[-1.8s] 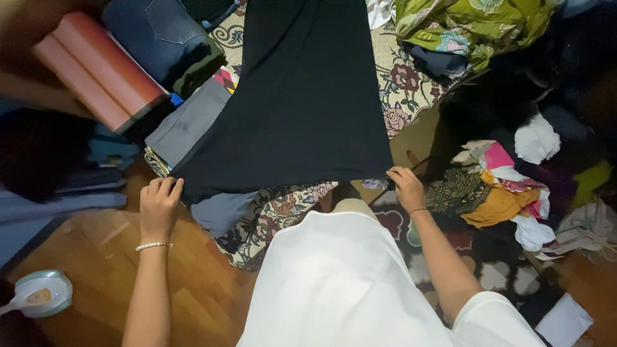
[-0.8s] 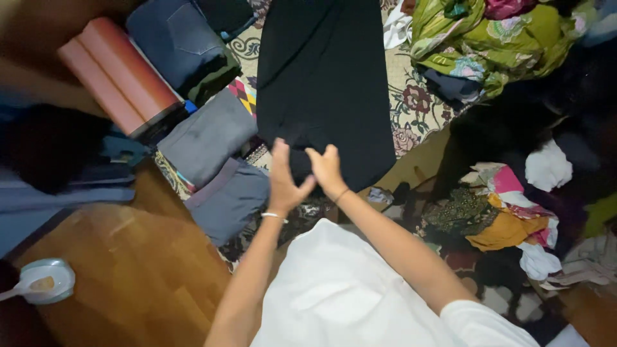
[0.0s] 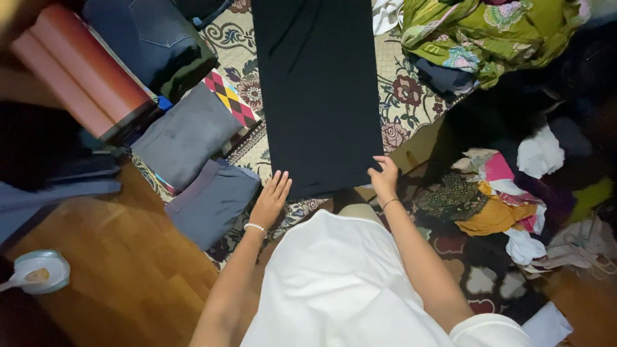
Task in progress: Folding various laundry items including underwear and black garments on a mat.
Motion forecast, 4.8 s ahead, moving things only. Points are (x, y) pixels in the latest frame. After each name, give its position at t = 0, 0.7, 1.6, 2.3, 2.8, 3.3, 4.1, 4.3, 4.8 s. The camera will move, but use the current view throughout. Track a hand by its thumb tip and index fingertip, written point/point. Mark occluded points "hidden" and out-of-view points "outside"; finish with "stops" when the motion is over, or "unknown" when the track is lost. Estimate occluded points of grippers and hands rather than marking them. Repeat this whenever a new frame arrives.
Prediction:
black garment: (318, 92) (317, 49) outside (328, 3) (332, 6) (319, 2) (322, 62) stops
left hand: (280, 196)/(289, 177) (323, 181)/(323, 151) (342, 141)/(341, 142) (319, 99)/(303, 82) (322, 102)/(307, 85) (319, 99)/(303, 79) (316, 87)/(305, 79) (319, 94)/(304, 73) (314, 51)/(302, 53)
right hand: (368, 170)/(373, 157) (364, 79)/(365, 75) outside unknown

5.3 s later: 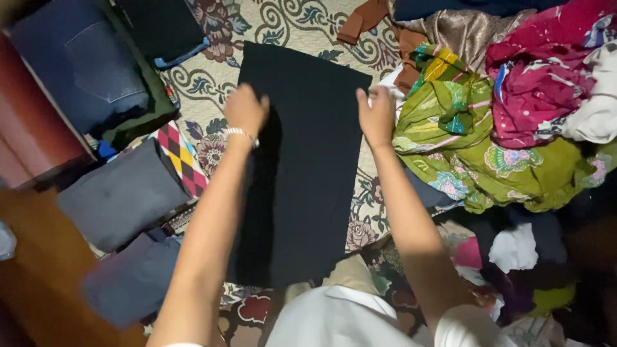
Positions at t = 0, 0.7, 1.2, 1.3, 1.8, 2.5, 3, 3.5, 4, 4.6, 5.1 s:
black garment: (301, 159) (299, 149) (306, 137) (308, 144) (301, 190) (301, 191) (300, 179) (301, 205) (300, 196) (318, 180) (311, 159)
left hand: (268, 102)/(250, 95) (260, 39)/(250, 30) (233, 43)/(230, 45) (236, 62)/(231, 58) (247, 248)/(250, 239) (244, 252)/(245, 236) (244, 220)/(235, 216) (251, 172)/(250, 147) (254, 150)/(253, 137) (214, 232)/(213, 230) (266, 234)/(266, 226)
right hand: (358, 94)/(370, 93) (366, 51)/(369, 47) (391, 42)/(398, 41) (391, 79)/(393, 80) (354, 263)/(347, 258) (344, 261)/(349, 252) (349, 228)/(355, 223) (358, 190)/(372, 178) (352, 158)/(358, 148) (429, 220)/(423, 209) (371, 232)/(366, 227)

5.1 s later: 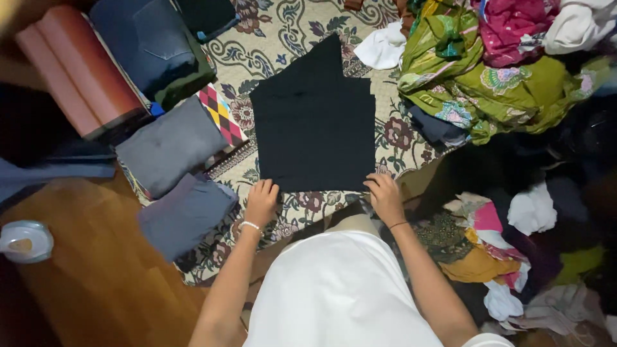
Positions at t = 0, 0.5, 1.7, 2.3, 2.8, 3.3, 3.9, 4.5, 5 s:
black garment: (315, 127) (318, 123) (316, 137) (315, 135) (316, 136) (310, 128) (315, 125) (320, 82) (322, 135)
left hand: (275, 196)/(275, 187) (279, 112)/(278, 88) (272, 130)/(272, 124) (264, 98)/(261, 87) (264, 105)/(257, 94) (257, 76)/(251, 75) (271, 91)/(272, 75) (251, 121)/(256, 106) (280, 199)/(284, 189)
right hand: (373, 188)/(367, 182) (340, 70)/(344, 48) (332, 107)/(331, 97) (335, 107)/(346, 79) (360, 126)/(362, 113) (357, 81)/(361, 72) (354, 86)/(355, 71) (394, 90)/(388, 78) (375, 189)/(372, 180)

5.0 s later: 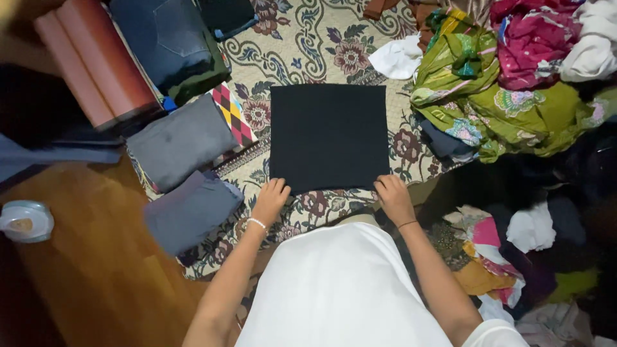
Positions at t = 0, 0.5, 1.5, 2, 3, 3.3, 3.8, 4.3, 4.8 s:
left hand: (283, 198)/(287, 188) (284, 194)/(288, 188) (288, 185)/(282, 188) (298, 177)/(286, 166) (306, 110)/(301, 86) (280, 94)/(271, 74) (263, 184)/(261, 181) (275, 191)/(264, 185) (272, 192)/(274, 185)
right hand: (378, 194)/(376, 186) (369, 191)/(364, 180) (382, 179)/(391, 177) (371, 174)/(381, 162) (337, 110)/(344, 85) (359, 93)/(366, 68) (286, 193)/(278, 174) (283, 166)/(280, 159) (276, 200)/(265, 193)

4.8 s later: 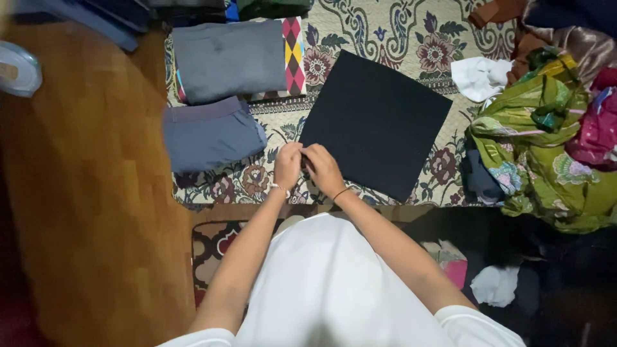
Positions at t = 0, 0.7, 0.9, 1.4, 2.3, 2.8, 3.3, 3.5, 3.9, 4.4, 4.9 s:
black garment: (374, 123) (376, 126) (374, 123) (375, 127) (376, 131) (378, 134) (369, 130) (372, 128) (378, 123) (406, 110) (367, 141)
left hand: (300, 152)/(304, 146) (303, 144)/(295, 144) (312, 150)/(298, 144) (311, 153)/(304, 148) (304, 159)/(312, 152) (319, 143)/(314, 138) (326, 117)/(315, 105) (328, 112)/(324, 104) (334, 98)/(326, 81) (332, 120)/(330, 88) (313, 123)/(302, 109)
right hand: (308, 161)/(302, 149) (320, 174)/(313, 161) (369, 180)/(380, 162) (405, 183)/(417, 182) (408, 193)/(405, 181) (428, 182)/(434, 173) (407, 149)/(426, 147) (409, 146)/(419, 143) (430, 142)/(432, 139) (446, 158)/(447, 148) (416, 169)/(421, 163)

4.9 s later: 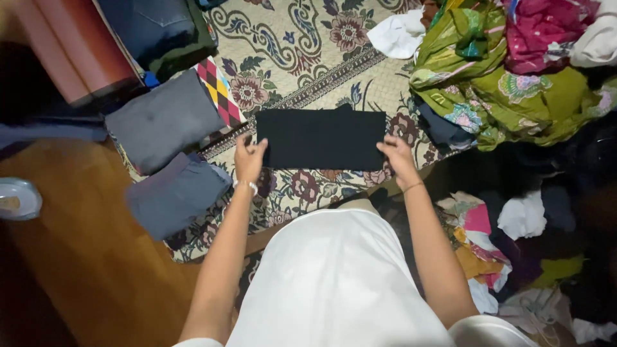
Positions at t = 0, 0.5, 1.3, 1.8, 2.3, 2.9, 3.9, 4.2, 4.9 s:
black garment: (321, 140) (323, 134) (322, 142) (324, 114) (327, 132) (322, 129) (323, 133) (322, 134) (265, 140)
left hand: (265, 144)/(251, 135) (269, 115)/(253, 105) (279, 136)/(285, 117) (268, 142)/(275, 121) (280, 176)/(280, 153) (339, 154)/(342, 145) (343, 162)/(349, 152) (334, 159)/(335, 141) (277, 156)/(255, 151)
right hand: (378, 147)/(382, 139) (373, 115)/(384, 102) (358, 137)/(353, 119) (382, 131)/(374, 117) (379, 166)/(376, 156) (374, 132)/(388, 125) (371, 140)/(392, 131) (368, 140)/(378, 132) (255, 123)/(253, 114)

